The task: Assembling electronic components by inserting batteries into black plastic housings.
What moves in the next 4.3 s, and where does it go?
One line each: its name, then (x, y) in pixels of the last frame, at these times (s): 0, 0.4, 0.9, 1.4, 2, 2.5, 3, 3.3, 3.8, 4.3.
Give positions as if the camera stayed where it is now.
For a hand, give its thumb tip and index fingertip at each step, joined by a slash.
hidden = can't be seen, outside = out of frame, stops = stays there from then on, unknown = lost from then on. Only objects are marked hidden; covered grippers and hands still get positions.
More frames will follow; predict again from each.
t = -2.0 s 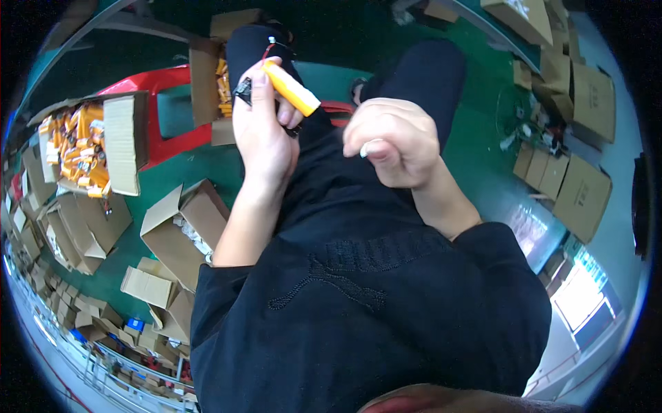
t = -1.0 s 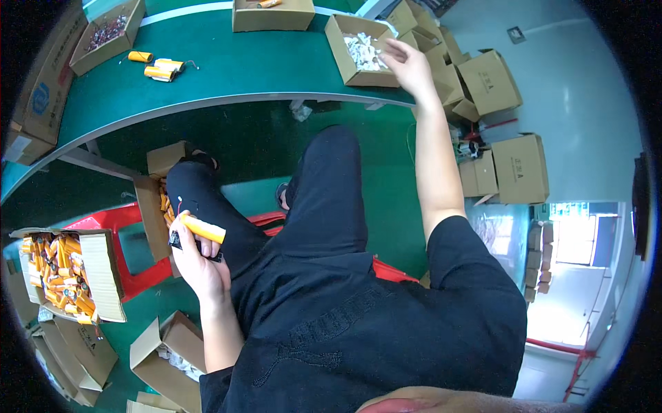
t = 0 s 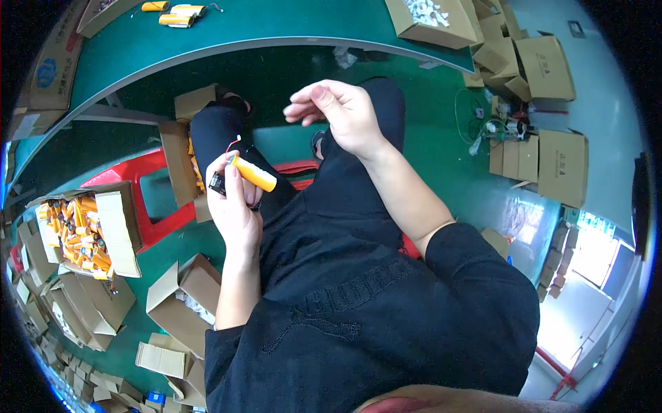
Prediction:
black circuit board: (225, 188) (225, 185) (217, 188) (214, 188) (215, 189) (216, 188) (216, 188) (215, 188) (232, 187) (245, 193)
orange battery with wire: (253, 173) (254, 172) (246, 173) (242, 174) (241, 174) (242, 174) (243, 174) (243, 174) (264, 175) (279, 186)
left hand: (228, 165)/(235, 150) (226, 163)/(233, 148) (217, 166)/(226, 151) stops
right hand: (311, 89)/(293, 101) (304, 104)/(299, 126) (280, 115)/(293, 148) (291, 126)/(308, 158) (295, 121)/(309, 148) (297, 113)/(311, 154) (295, 121)/(318, 163) (315, 118)/(316, 130) (288, 144)/(273, 119) (280, 156)/(263, 148)

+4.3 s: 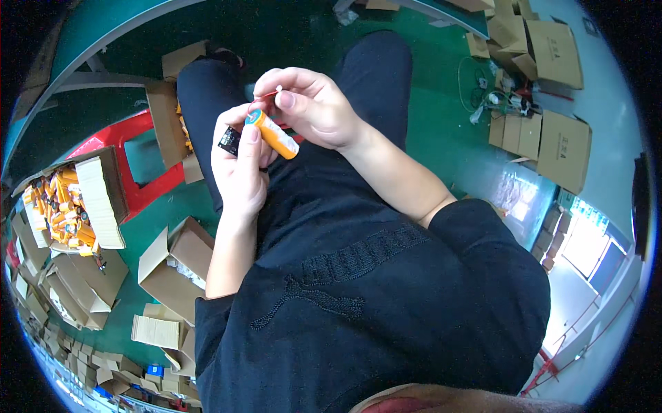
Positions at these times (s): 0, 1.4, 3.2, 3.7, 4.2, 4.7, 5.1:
black circuit board: (233, 142) (255, 153) hidden (264, 147) (271, 145) (264, 134) (259, 136)
orange battery with wire: (273, 134) (321, 149) (318, 149) (317, 145) (311, 144) (304, 144) (302, 140)
left hand: (249, 123)/(255, 102) (297, 232)/(267, 98) unknown
right hand: (275, 99)/(255, 89) (291, 143)/(289, 146) (286, 149)/(286, 149) (288, 145)/(287, 144) (289, 143)/(287, 140) (290, 132)/(279, 113) (285, 132)/(279, 109)

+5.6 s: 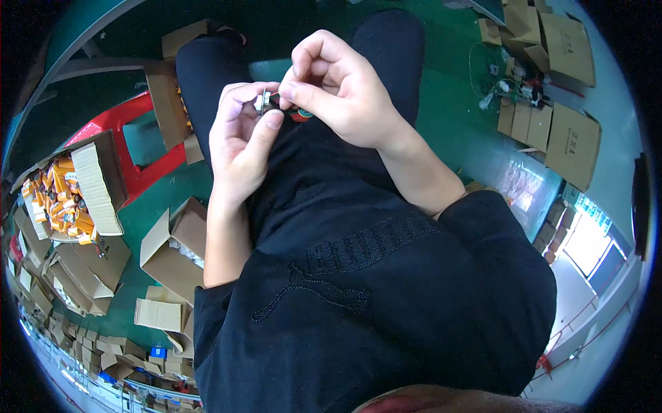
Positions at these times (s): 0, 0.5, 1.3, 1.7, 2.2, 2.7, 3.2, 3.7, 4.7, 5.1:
black circuit board: (265, 102) (263, 103) (243, 89) (109, 191) (126, 192) (139, 181) hidden hidden (157, 388) hidden
orange battery with wire: (304, 112) (302, 111) (297, 110) (166, 141) hidden hidden hidden hidden hidden hidden
left hand: (275, 115)/(269, 74) (262, 113)/(267, 86) (237, 99)/(248, 74) (85, 209)/(81, 172) (105, 204)/(102, 180) (119, 188)/(116, 168) (135, 223)/(130, 205) (175, 264)/(169, 255) (222, 382)/(163, 366) unknown
right hand: (288, 94)/(291, 80) (284, 95)/(292, 83) (278, 96)/(285, 85) (152, 129)/(139, 120) (204, 42)/(199, 30) outside unknown

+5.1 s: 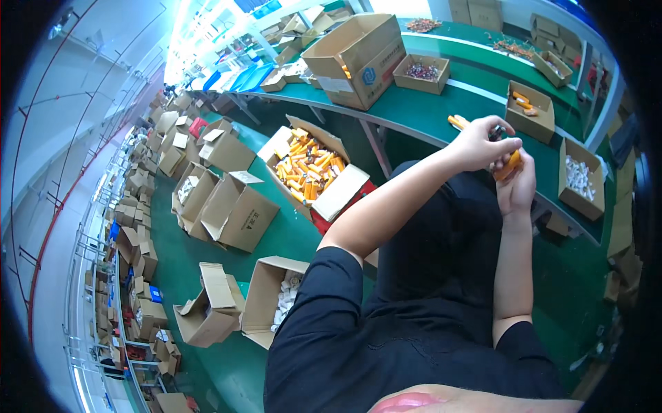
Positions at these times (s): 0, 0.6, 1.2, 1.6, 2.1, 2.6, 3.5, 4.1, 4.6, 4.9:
black circuit board: (496, 133) (505, 136) (498, 126) (508, 139) stops
orange battery with wire: (507, 166) (509, 166) (522, 164) (533, 162) (524, 164) (529, 159) (527, 162) stops
left hand: (518, 146)/(511, 143) (512, 142)/(513, 141) (508, 142)/(511, 132) (507, 141)/(512, 135) (504, 144)/(509, 137) (502, 139)/(507, 133) (504, 150)/(511, 140) stops
right hand: (524, 149)/(512, 138) (518, 154)/(511, 148) (509, 154)/(513, 149) (521, 156)/(522, 152) (528, 154)/(522, 150) (518, 147)/(519, 146) stops

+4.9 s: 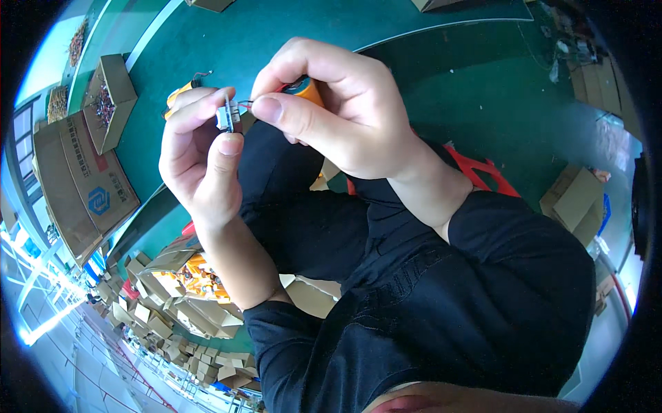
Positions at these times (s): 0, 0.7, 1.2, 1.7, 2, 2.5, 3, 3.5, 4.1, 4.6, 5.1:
black circuit board: (229, 115) (111, 174) (99, 215) (125, 175) (120, 194) (167, 148) (182, 127) (152, 137) (202, 101) (193, 127) (230, 108)
orange battery with wire: (304, 95) (302, 125) (206, 203) hidden hidden hidden hidden hidden hidden hidden hidden
orange battery with wire: (174, 112) (174, 112) (174, 112) (182, 105) (150, 104) (160, 129) (222, 116) (182, 113) (199, 75) stops
orange battery with wire: (180, 94) (180, 94) (180, 94) (167, 87) (155, 81) (166, 105) (225, 98) outside (232, 56) (207, 92) (261, 72)
left hand: (238, 137)/(219, 96) (102, 190)/(93, 155) (89, 233)/(52, 221) (132, 186)/(109, 157) (116, 188)/(120, 148) (188, 123)/(173, 110) (208, 115)/(216, 101) (159, 111)/(171, 101) (222, 81)/(211, 66) (233, 110)/(220, 86) (260, 109)/(259, 96)
right hand: (265, 105)/(259, 101) (246, 117)/(233, 122) (178, 196)/(173, 194) (186, 102)/(174, 91) (144, 76)/(134, 85) (155, 118)/(150, 101) (182, 75)/(185, 97) outside (221, 13)/(207, 21) (207, 93)/(243, 83) (258, 44)/(261, 57)

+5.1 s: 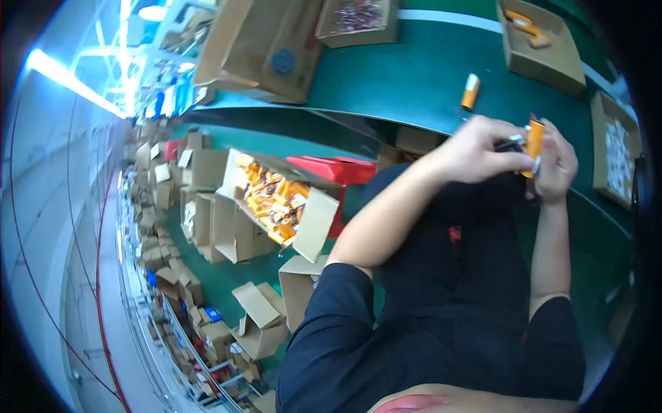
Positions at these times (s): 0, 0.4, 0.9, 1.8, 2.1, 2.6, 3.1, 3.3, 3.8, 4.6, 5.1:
black circuit board: (510, 146) (510, 140) (509, 137) (513, 141) (493, 105) (497, 140) (490, 142) (502, 143) (497, 147) (505, 146) (493, 139)
orange battery with wire: (533, 148) (536, 148) (536, 144) (537, 153) (514, 116) (521, 142) (514, 154) (522, 153) (521, 156) (521, 170) (512, 153)
white adhesive scrap: hidden hidden hidden hidden (568, 191) (534, 157) (532, 163) (531, 165) (528, 170) (536, 181) (540, 189)
left hand: (527, 166)/(527, 158) (533, 165)/(535, 143) (531, 161)/(531, 135) (536, 159)/(534, 142) (512, 122)/(511, 112) (516, 143)/(514, 117) (509, 150)/(509, 133) (516, 151)/(516, 135) (512, 154)/(514, 139) (519, 144)/(519, 145) (507, 127)/(514, 126)
right hand: (545, 136)/(534, 139) (558, 146)/(524, 138) (549, 136)/(536, 149) (548, 147)/(546, 163) (574, 191)/(554, 177) (514, 166)/(529, 169) (516, 162)/(525, 173) (529, 159)/(527, 178) (514, 167)/(526, 180) (524, 179)/(527, 197) (530, 186)/(537, 201)

